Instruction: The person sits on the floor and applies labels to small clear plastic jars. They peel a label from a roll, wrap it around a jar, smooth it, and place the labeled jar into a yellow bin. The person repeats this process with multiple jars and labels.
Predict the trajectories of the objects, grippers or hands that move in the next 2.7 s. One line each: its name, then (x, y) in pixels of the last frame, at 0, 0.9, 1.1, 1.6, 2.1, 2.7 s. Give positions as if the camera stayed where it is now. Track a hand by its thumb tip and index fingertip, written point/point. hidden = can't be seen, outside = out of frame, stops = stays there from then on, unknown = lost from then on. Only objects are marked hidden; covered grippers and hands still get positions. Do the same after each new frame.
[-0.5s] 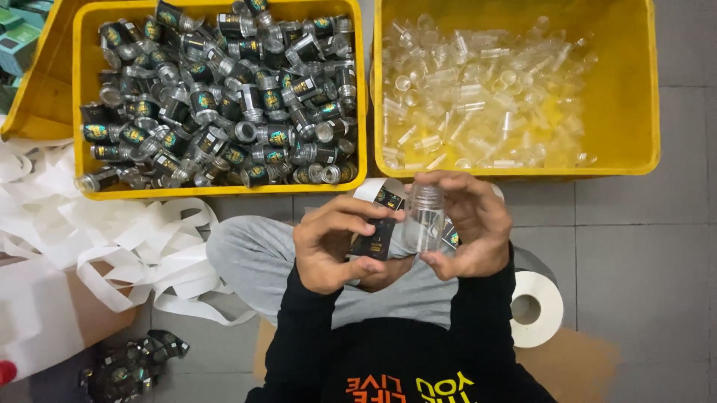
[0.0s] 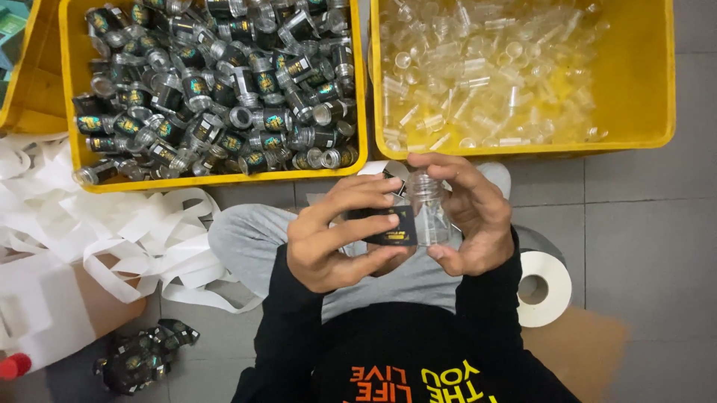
small clear plastic jar: (430, 210) (427, 213) (423, 211) (423, 215) (424, 214) (416, 205)
black printed label: (389, 225) (384, 223) (385, 225) (376, 231) (376, 236) (380, 255)
left hand: (406, 243)/(397, 222) (403, 241)/(393, 217) (402, 244)/(393, 220) (387, 252)/(377, 225) (387, 257)/(376, 229) (388, 281)/(378, 242)
right hand: (420, 250)/(428, 169) (427, 248)/(431, 165) (423, 252)/(432, 167) (423, 256)/(437, 171) (418, 255)/(439, 178) (402, 233)/(429, 165)

